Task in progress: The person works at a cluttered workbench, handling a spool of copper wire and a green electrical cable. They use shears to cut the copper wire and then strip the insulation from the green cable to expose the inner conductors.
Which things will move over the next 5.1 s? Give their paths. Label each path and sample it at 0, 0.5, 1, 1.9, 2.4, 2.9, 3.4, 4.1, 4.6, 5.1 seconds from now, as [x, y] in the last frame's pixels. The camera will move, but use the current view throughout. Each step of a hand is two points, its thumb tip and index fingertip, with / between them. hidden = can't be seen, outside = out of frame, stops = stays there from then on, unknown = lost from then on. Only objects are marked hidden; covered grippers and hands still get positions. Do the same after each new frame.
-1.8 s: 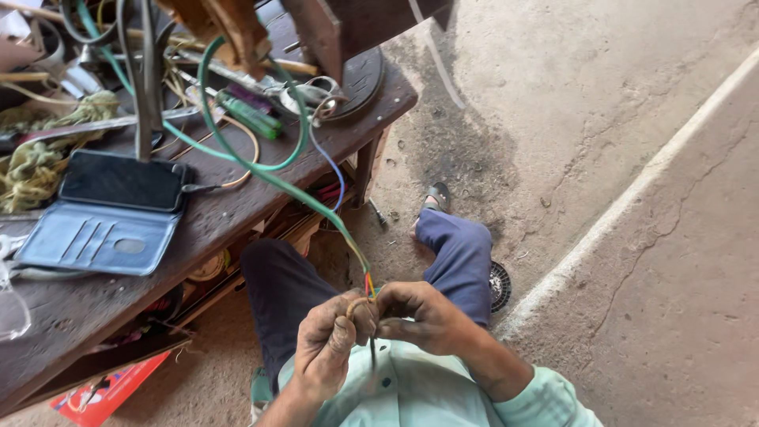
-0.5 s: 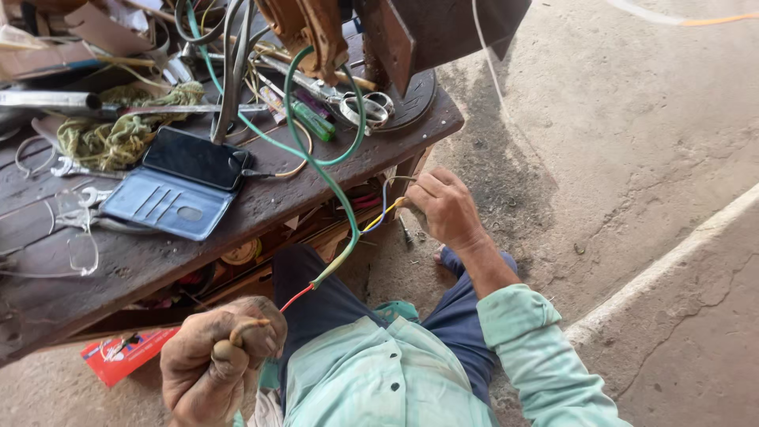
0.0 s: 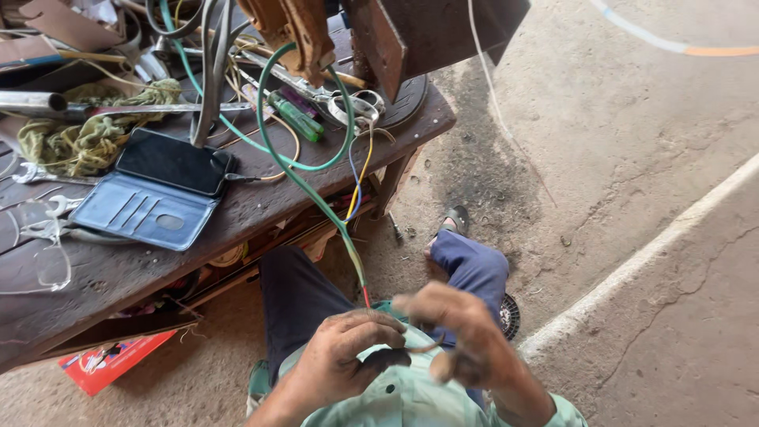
green three-core electrical cable: [299, 180] [296, 179] [284, 182] [326, 185] [305, 187] [301, 186] [290, 185] [278, 179] [299, 168] [289, 166]
left hand: [405, 364]/[400, 344] [372, 292]/[361, 247] [375, 300]/[367, 277] [332, 301]/[316, 289] [312, 291]/[295, 236] [314, 283]/[302, 259] [293, 283]/[274, 257] [248, 267]/[243, 259] [294, 270]/[295, 267] [287, 284]/[288, 258]
right hand: [426, 383]/[404, 308] [397, 346]/[398, 327] [416, 306]/[419, 294] [518, 298]/[513, 289] [406, 369]/[405, 355] [393, 389]/[390, 370] outside/[359, 402] [437, 310]/[430, 296] [388, 213]/[374, 220] [342, 116]/[348, 62]

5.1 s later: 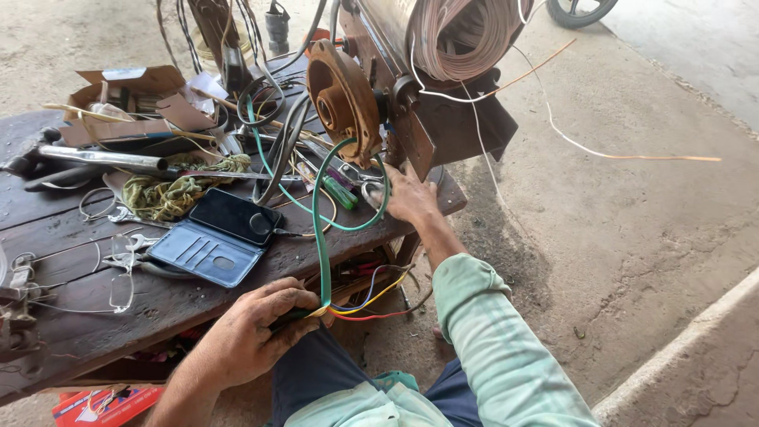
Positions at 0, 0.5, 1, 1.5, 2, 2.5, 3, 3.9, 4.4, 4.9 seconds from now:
green three-core electrical cable: [319, 231] [318, 231] [294, 222] [301, 224] [297, 216] [292, 205] [307, 214] [280, 207] [293, 194] [348, 226]
large metal shears: [350, 176] [376, 222] [389, 266] [444, 318] [420, 277] [359, 275] [378, 283] [436, 363] [412, 322] [396, 330]
green cable sheath offcut: hidden hidden hidden hidden hidden hidden [305, 297] [210, 385] stops
left hand: [312, 328]/[317, 304] [308, 310]/[313, 297] [278, 300]/[274, 290] [283, 304]/[281, 283] [271, 311]/[272, 292] [281, 309]/[291, 295] [285, 312]/[299, 293] [193, 401]/[170, 389] [281, 259]/[268, 238] [335, 327]/[342, 301]
right hand: [370, 194]/[379, 153] [400, 248]/[412, 232] [440, 292]/[415, 290] [438, 342]/[430, 339] [427, 290]/[464, 274] [381, 281]/[402, 243] [439, 259]/[443, 256] [435, 409]/[440, 370] [395, 359]/[427, 319] [377, 354]/[418, 318]

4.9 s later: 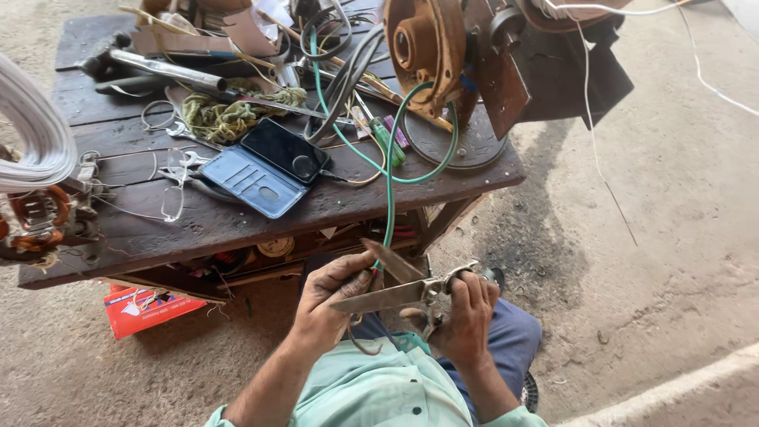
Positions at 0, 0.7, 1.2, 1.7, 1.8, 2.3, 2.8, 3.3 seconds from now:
green three-core electrical cable: [389, 184] [400, 179] [393, 182] [372, 180] [374, 175] [370, 144] [366, 147] [379, 142]
large metal shears: [429, 291] [433, 272] [433, 275] [477, 280] [467, 279] [560, 277] [554, 196] [612, 169]
left hand: [364, 277]/[375, 254] [393, 291]/[407, 262] [389, 296]/[404, 277] [388, 287]/[395, 231] [396, 283]/[411, 230] [408, 300]/[411, 234] [435, 262]/[404, 243] [402, 215]/[402, 215]
right hand: [400, 312]/[447, 286] [411, 282]/[449, 260] [422, 283]/[459, 275] [418, 322]/[439, 286] [404, 325]/[421, 284] [452, 301]/[479, 286] [475, 261]/[495, 241] [552, 219]/[562, 202]

